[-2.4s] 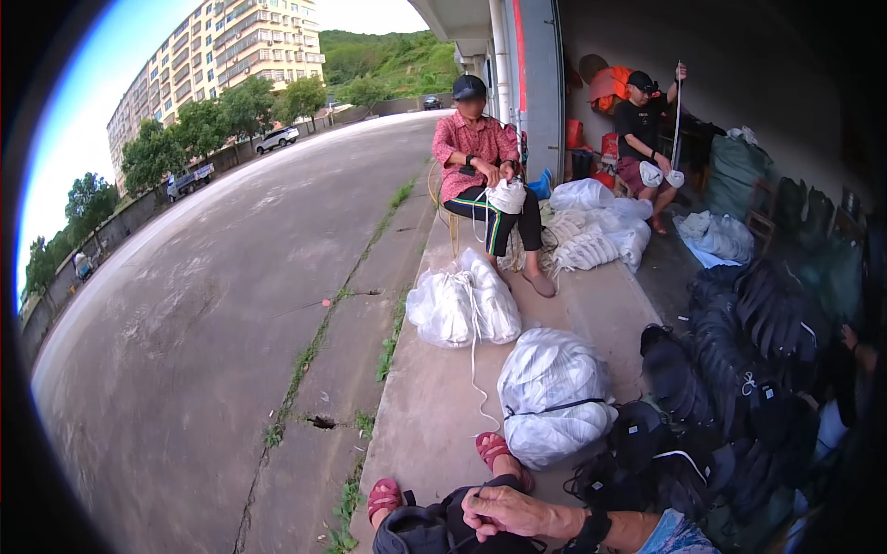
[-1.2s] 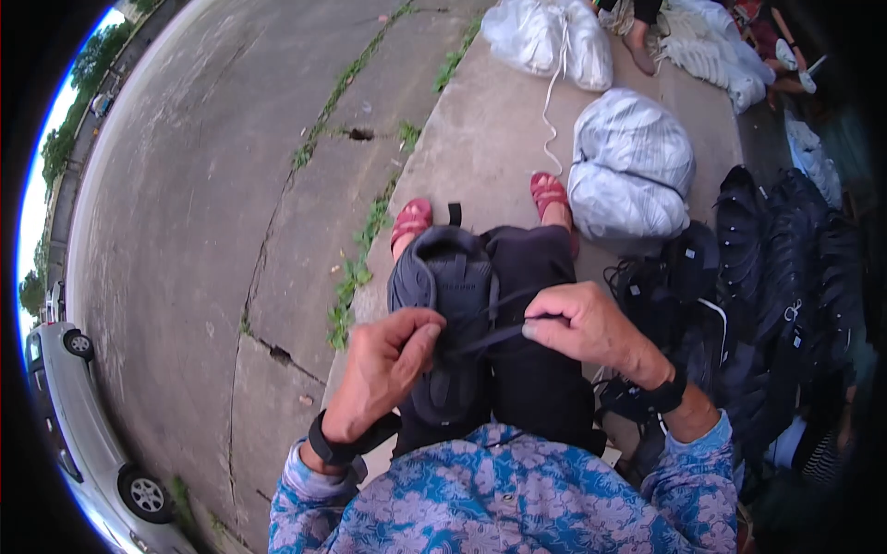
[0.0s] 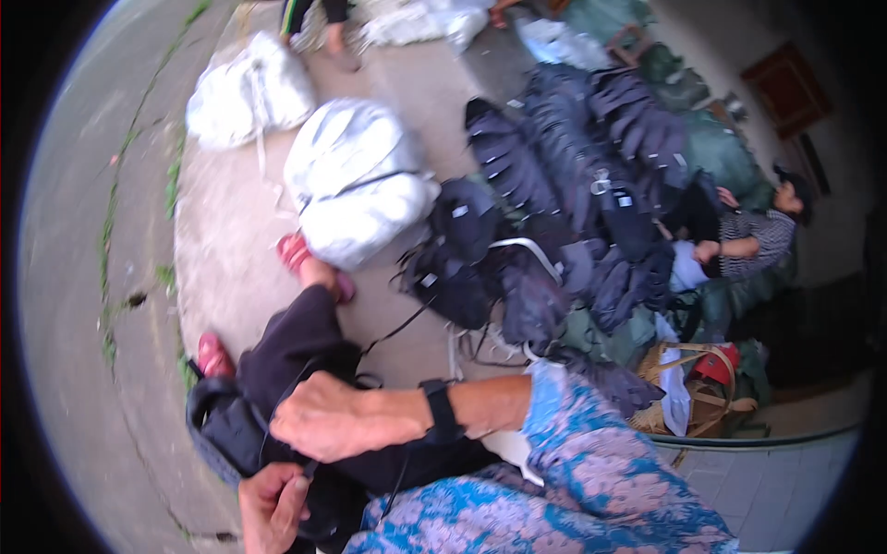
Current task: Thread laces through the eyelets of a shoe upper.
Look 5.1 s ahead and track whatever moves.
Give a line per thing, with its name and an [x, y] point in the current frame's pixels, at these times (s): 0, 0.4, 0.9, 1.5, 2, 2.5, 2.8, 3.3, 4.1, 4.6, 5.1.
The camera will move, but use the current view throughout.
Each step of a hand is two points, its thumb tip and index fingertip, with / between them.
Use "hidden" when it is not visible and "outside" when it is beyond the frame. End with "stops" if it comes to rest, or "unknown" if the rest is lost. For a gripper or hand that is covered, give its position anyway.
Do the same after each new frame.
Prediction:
dark gray Reebok shoe upper: [243, 443] [240, 418] [254, 418] [249, 423] [267, 433] [274, 441] [271, 439] [265, 445] stops
dark flat shoelace: [298, 464] [367, 308] [299, 430] [313, 375] [310, 387] [291, 480] [286, 478] [294, 453] [297, 448] [284, 460] [301, 451]
left hand: [299, 478]/[304, 486] [322, 471]/[328, 475] [315, 467]/[325, 472] [319, 463]/[326, 467] [288, 463]/[273, 444] [261, 475]/[253, 477] [254, 471]/[250, 474] [280, 432]/[279, 421] [221, 455]/[235, 452] [154, 502]/[161, 502] unknown
right hand: [303, 437]/[306, 429] [428, 206]/[434, 206] [323, 430]/[305, 412] [326, 311]/[330, 300] [357, 248]/[358, 235] [310, 452]/[293, 443] [293, 448]/[277, 434] [308, 447]/[308, 437] [489, 240]/[477, 242] [574, 218]/[568, 210] [563, 229]/[549, 217]

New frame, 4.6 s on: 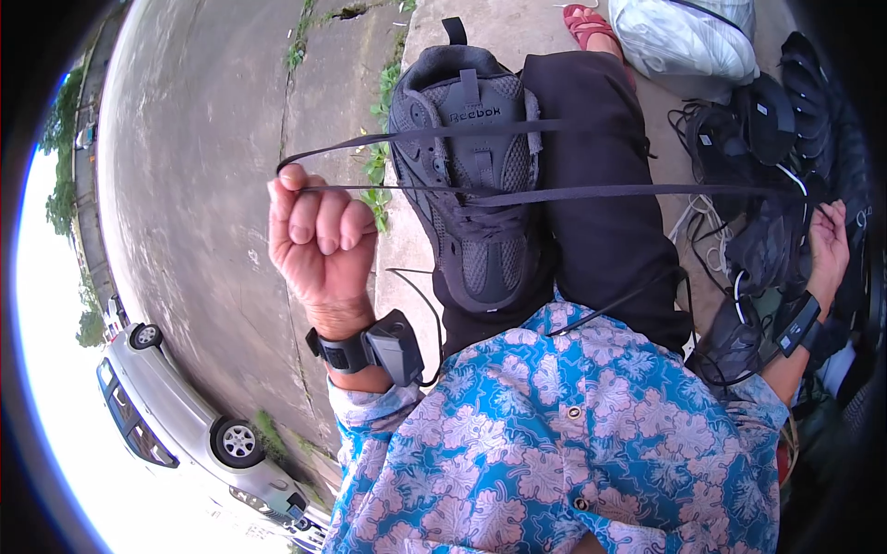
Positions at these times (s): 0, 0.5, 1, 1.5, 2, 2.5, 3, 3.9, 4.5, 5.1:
dark flat shoelace: [485, 198] [479, 208] [461, 224] [477, 217] [483, 216] [488, 217] [488, 215] [499, 219] [511, 198] [465, 196]
left hand: [268, 178]/[280, 178] [131, 325]/[134, 323] [167, 397]/[168, 394] [228, 257]/[240, 247] [416, 213]/[421, 202] [427, 208]/[427, 206] [441, 203]/[446, 214] [472, 208]/[478, 220] [445, 196]/[453, 215] [198, 222]/[211, 177]
right hand: [842, 215]/[842, 203] [851, 215]/[845, 192] [555, 201]/[567, 194] [546, 189]/[562, 197] [553, 197]/[568, 198] [551, 199]/[564, 195] [534, 166]/[514, 132] [530, 167]/[509, 160] [619, 59]/[609, 46] [539, 132]/[530, 118]

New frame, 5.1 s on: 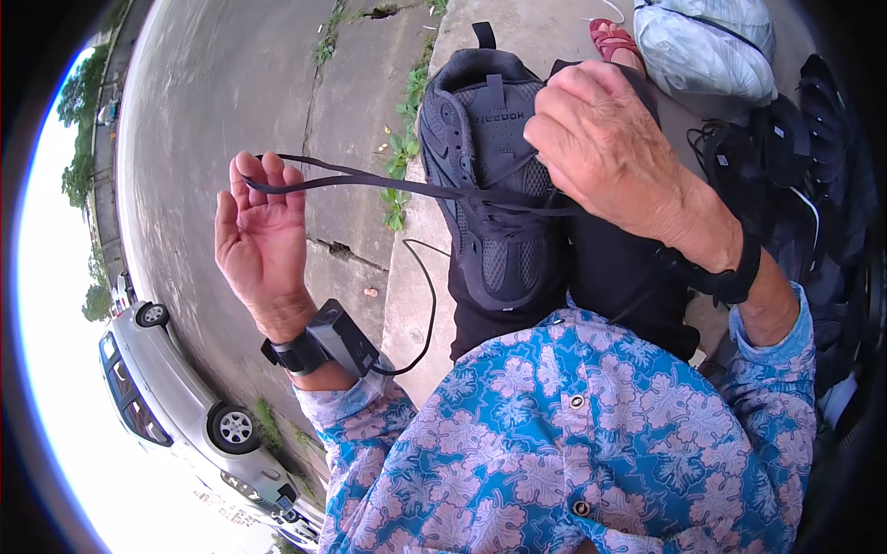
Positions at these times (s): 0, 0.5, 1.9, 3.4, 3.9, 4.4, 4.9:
dark gray Reebok shoe upper: [496, 173] [490, 175] [501, 173] [497, 131] [494, 152] [478, 159] [506, 175]
dark flat shoelace: [485, 197] [497, 196] [520, 196] [577, 156] [598, 183] [610, 170] [527, 185]
left hand: [220, 202]/[237, 159] [328, 184]/[359, 146] [495, 193]/[470, 182] [557, 203]/[554, 183] [590, 213]/[587, 207] [586, 212]/[577, 216] [427, 114]/[449, 115]
right hand: [559, 140]/[552, 126] [630, 114]/[633, 90] [570, 200]/[577, 184] [579, 129]/[582, 121] [611, 118]/[605, 142] unknown

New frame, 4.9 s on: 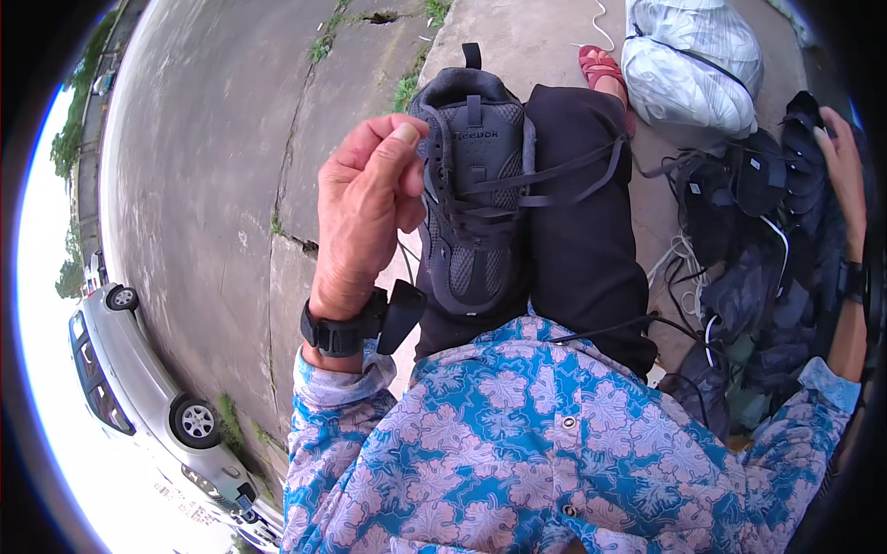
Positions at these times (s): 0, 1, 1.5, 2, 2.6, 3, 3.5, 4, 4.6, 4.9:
dark gray Reebok shoe upper: [474, 187] [457, 178] [460, 180] [461, 193] [458, 172] [464, 191] stops
dark flat shoelace: [492, 197] [501, 208] [511, 184] [476, 198] [578, 219] [510, 191] [471, 206] [448, 224] [453, 226] [462, 218]
left hand: [407, 127]/[426, 129] [499, 221]/[499, 221] [520, 228]/[518, 210] [418, 133]/[431, 132] [550, 209]/[556, 177] [453, 149]/[468, 157] [206, 175]/[220, 170] [143, 283]/[147, 281] [170, 279]/[177, 273] [344, 185]/[368, 188]
right hand: [844, 171]/[843, 162] [524, 213]/[523, 205] [547, 157]/[550, 149] [547, 172]/[561, 156] [635, 191]/[623, 190] [777, 168]/[770, 151] [829, 265]/[831, 246] [647, 181]/[644, 168] [531, 191]/[534, 195] [530, 201]/[542, 195]

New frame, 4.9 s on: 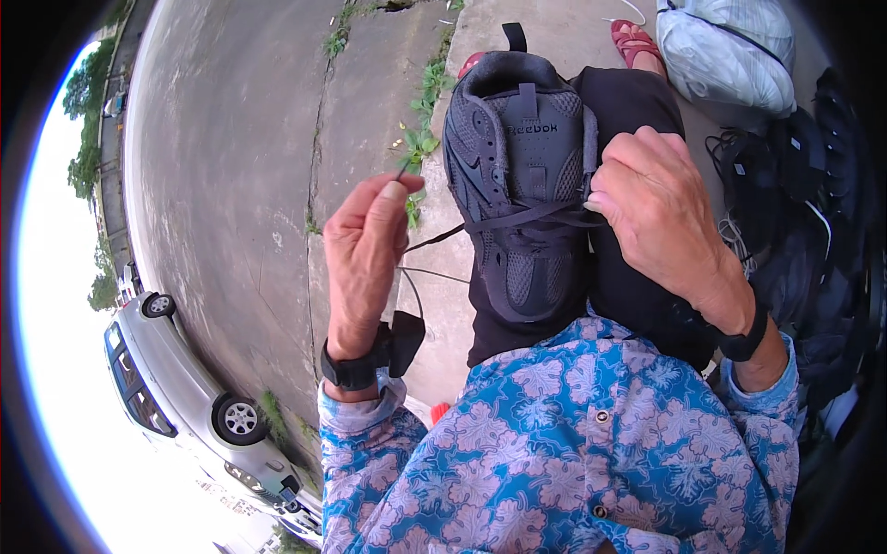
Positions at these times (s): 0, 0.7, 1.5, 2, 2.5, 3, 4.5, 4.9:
dark gray Reebok shoe upper: [524, 180] [529, 181] [522, 189] [529, 181] [529, 181] [529, 181] [528, 170] [535, 129]
dark flat shoelace: [527, 219] [537, 218] [536, 219] [504, 217] [531, 190] [552, 195] [578, 182] [643, 168]
left hand: [391, 184]/[418, 185] [480, 197]/[472, 218] [505, 185]/[509, 218] [346, 162]/[379, 173] [268, 171]/[299, 125] [449, 150]/[467, 142] [557, 201]/[562, 187] [584, 197]/[586, 202]
right hand: [599, 198]/[612, 193] [601, 198]/[610, 187] [538, 175]/[535, 170] [657, 79]/[643, 50] [640, 98]/[644, 92] unknown

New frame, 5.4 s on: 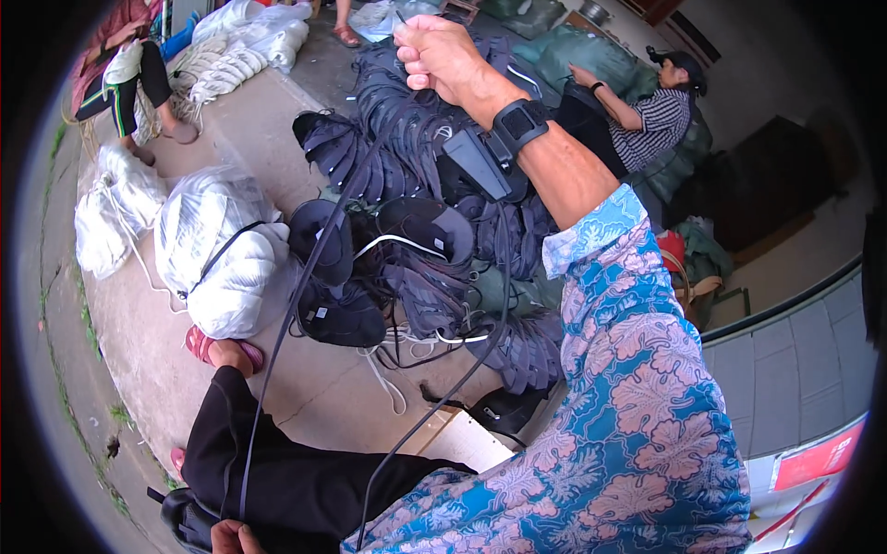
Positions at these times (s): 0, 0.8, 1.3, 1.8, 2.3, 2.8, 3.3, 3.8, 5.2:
dark gray Reebok shoe upper: [194, 519] [226, 543] [239, 546] stops
dark flat shoelace: [302, 284] [223, 500] outside [258, 537] outside [249, 552] [245, 548] [239, 544] outside
left hand: [244, 529]/[245, 529] [222, 534]/[223, 528] unknown
right hand: [375, 41]/[377, 48] [229, 446]/[225, 439] [246, 506]/[242, 505] [238, 510]/[238, 509] [240, 523]/[235, 521] [236, 530]/[230, 531] [248, 534]/[239, 532] [242, 535]/[228, 532] [243, 524]/[235, 525]

